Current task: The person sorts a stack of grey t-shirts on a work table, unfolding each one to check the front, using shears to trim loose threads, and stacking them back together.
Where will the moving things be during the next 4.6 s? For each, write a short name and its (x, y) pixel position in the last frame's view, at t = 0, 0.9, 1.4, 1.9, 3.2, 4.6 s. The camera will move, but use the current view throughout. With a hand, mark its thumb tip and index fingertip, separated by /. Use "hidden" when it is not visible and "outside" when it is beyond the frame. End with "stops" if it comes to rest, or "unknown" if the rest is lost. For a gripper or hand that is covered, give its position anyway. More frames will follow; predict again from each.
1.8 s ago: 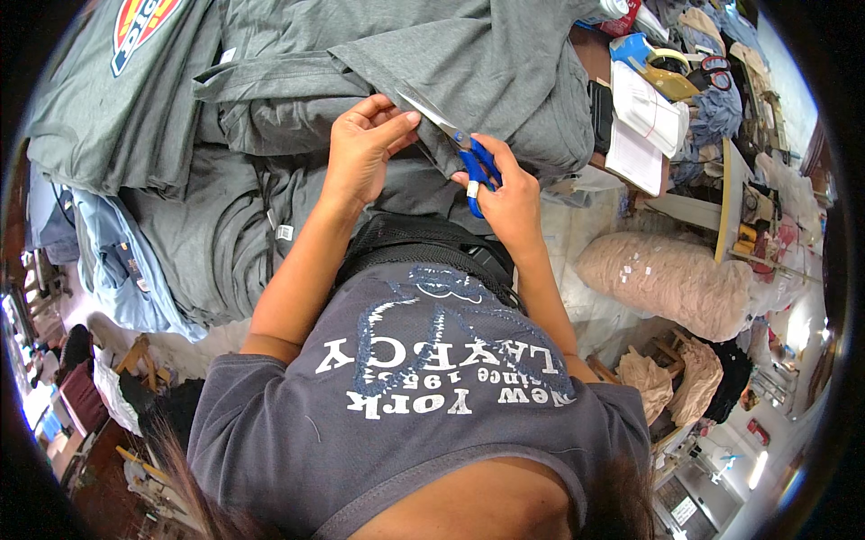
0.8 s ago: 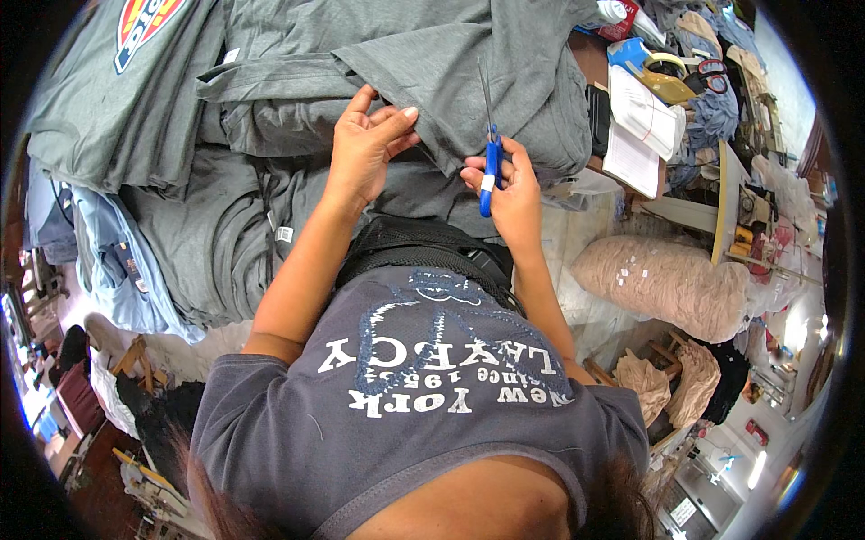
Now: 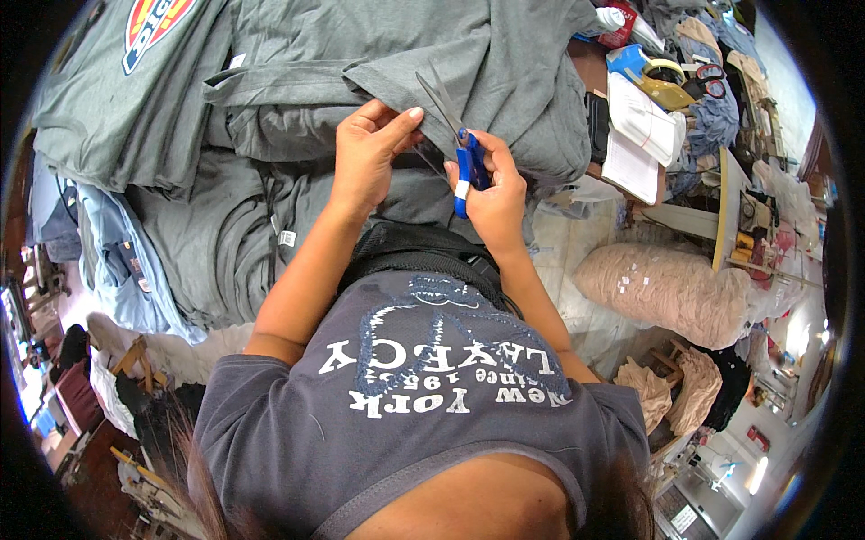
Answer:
left hand: (419, 112)/(417, 104) (412, 116)/(411, 98) (405, 113)/(397, 85) (403, 109)/(397, 89) (414, 119)/(409, 99) (402, 118)/(400, 102)
right hand: (451, 168)/(472, 137) (460, 180)/(482, 148) (452, 177)/(478, 141) (455, 186)/(479, 150) (443, 173)/(471, 136) (454, 188)/(482, 151)

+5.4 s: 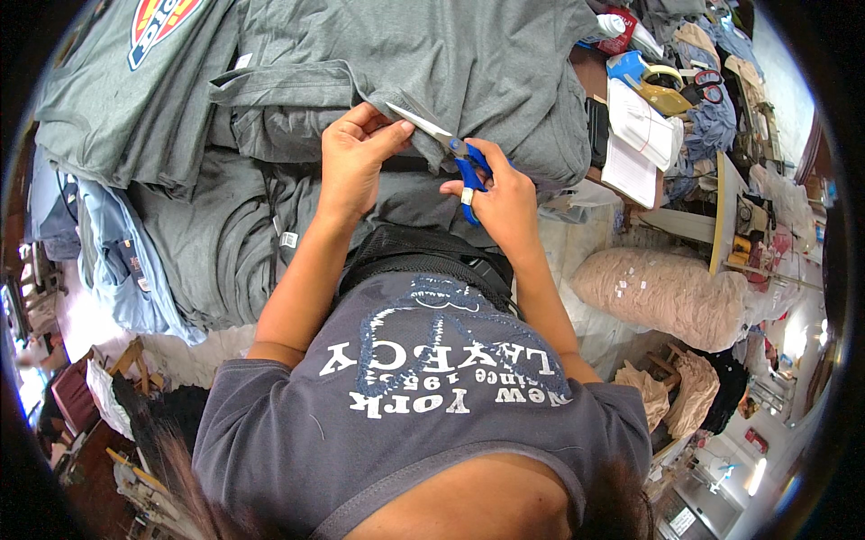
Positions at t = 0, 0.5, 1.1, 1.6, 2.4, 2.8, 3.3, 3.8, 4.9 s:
left hand: (410, 124)/(408, 109) (412, 124)/(410, 109) (408, 115)/(394, 93) (391, 116)/(368, 90) (405, 121)/(393, 94) (406, 125)/(396, 101) (407, 129)/(400, 103) (407, 128)/(399, 105) (388, 116)/(376, 100)
right hand: (449, 188)/(476, 148) (451, 184)/(473, 152) (437, 164)/(460, 139) (455, 181)/(477, 156) (464, 189)/(485, 158) (459, 179)/(474, 150) (444, 196)/(475, 162) (447, 199)/(478, 167) (442, 185)/(473, 152)

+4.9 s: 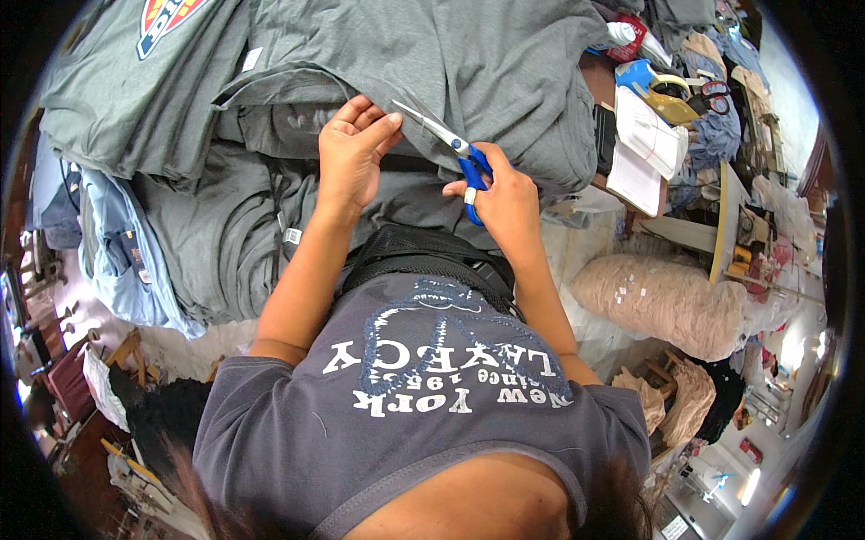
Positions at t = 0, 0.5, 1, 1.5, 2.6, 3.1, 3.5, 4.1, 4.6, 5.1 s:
blue-handled scissors: (462, 148) (456, 145) (448, 138) (508, 137) (590, 106) (603, 139) stops
grey Dickies t-shirt: (438, 65) (436, 63) (434, 62) (404, 69) (415, 50) (422, 43) (454, 82) (419, 173) (408, 190) (416, 175)
left hand: (397, 116)/(385, 99) (400, 119)/(389, 99) (401, 122)/(388, 99) (400, 124)/(396, 110) (451, 112)/(439, 147) (484, 138)/(460, 141) (497, 179)/(494, 148) (442, 180)/(439, 148) (357, 168)/(361, 148) (350, 206)/(351, 187)
right hand: (449, 187)/(480, 154) (442, 184)/(472, 152) (437, 180)/(467, 146) (499, 169)/(525, 127) (603, 111)/(603, 97) (453, 195)/(453, 176) (499, 156)/(495, 136) (531, 157)/(512, 129) (496, 208)/(491, 176) (524, 203)/(518, 168)

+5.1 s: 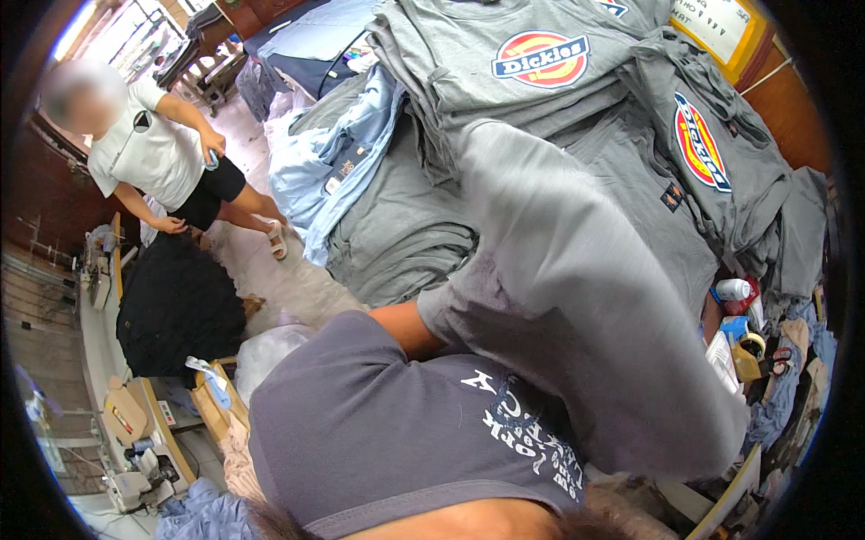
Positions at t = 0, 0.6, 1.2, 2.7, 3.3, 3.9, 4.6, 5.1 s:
grey Dickies t-shirt: (588, 297) (550, 342) (602, 332) (592, 311) (614, 310) (660, 361) (740, 344) (668, 272)
left hand: (549, 282)/(552, 274) (577, 249)/(570, 240) (577, 322)/(585, 327) (470, 142)/(463, 121) (550, 301)/(553, 257) (571, 325)/(583, 295) (622, 383)/(641, 361) (480, 13)/(531, 19)
right hand: (630, 358)/(636, 337) (630, 345)/(638, 321) (695, 374)/(679, 337) (652, 354)/(657, 329) (644, 378)/(668, 343) (731, 398)/(769, 403) unknown

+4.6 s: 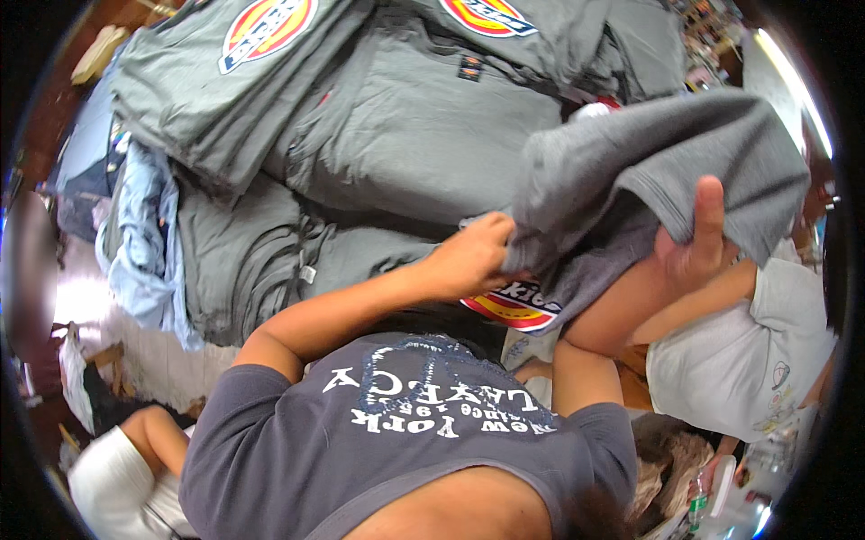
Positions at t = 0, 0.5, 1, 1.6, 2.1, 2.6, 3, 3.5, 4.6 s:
grey Dickies t-shirt: (629, 182) (464, 169) (421, 146) (430, 141) (466, 101) stops
left hand: (517, 282)/(525, 249) (140, 54)/(188, 16) unknown
right hand: (703, 180)/(762, 159) (685, 247)/(676, 214) (623, 32)/(615, 22) (516, 150)/(513, 144) (508, 147)/(506, 141) (504, 152)/(502, 148) stops

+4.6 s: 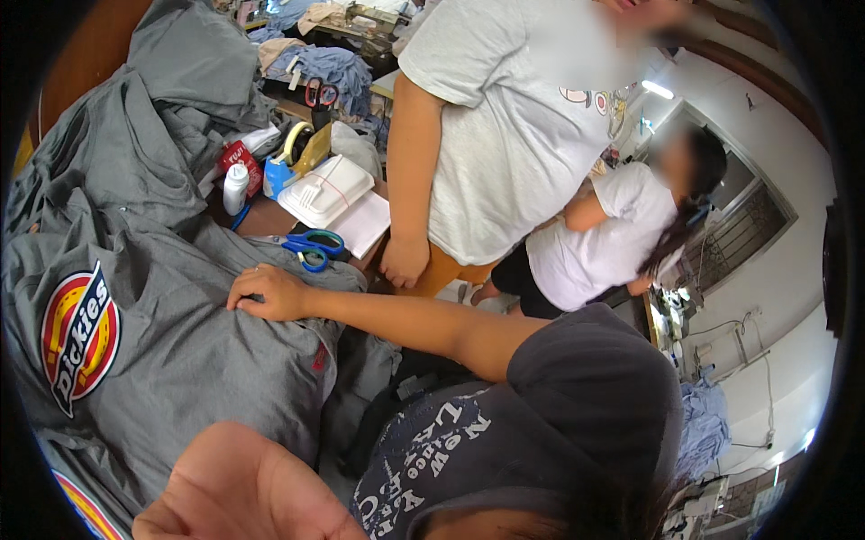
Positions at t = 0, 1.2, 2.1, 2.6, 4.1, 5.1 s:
grey Dickies t-shirt: (182, 344) (182, 344) (182, 344) (182, 344) (143, 344) (173, 334)
right hand: (247, 305)/(241, 307) (248, 307)/(241, 307) (251, 303)/(245, 303) (239, 295)/(233, 298) (329, 104)/(316, 108) unknown

